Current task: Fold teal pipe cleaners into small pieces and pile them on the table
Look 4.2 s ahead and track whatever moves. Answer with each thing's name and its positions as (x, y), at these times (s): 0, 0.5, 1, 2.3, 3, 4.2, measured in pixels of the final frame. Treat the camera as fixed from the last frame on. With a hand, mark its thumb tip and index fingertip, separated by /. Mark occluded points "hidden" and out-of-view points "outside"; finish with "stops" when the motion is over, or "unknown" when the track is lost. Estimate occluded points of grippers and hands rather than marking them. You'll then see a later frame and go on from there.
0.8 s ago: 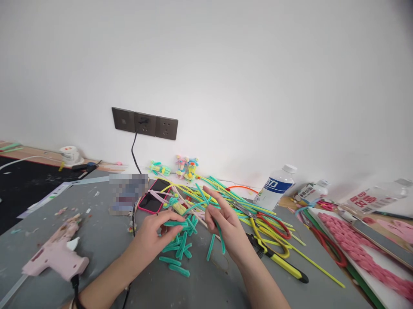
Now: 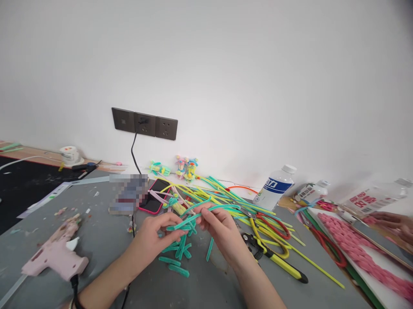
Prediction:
long teal pipe cleaner: (205, 211) (201, 218) (198, 220) stops
left hand: (185, 229)/(186, 230) (184, 228)/(184, 230) (181, 225)/(182, 224) (183, 225)/(187, 223) (183, 222)/(189, 225) (183, 220)/(189, 225)
right hand: (203, 207)/(197, 216) (191, 217)/(194, 223) (189, 218)/(194, 225) stops

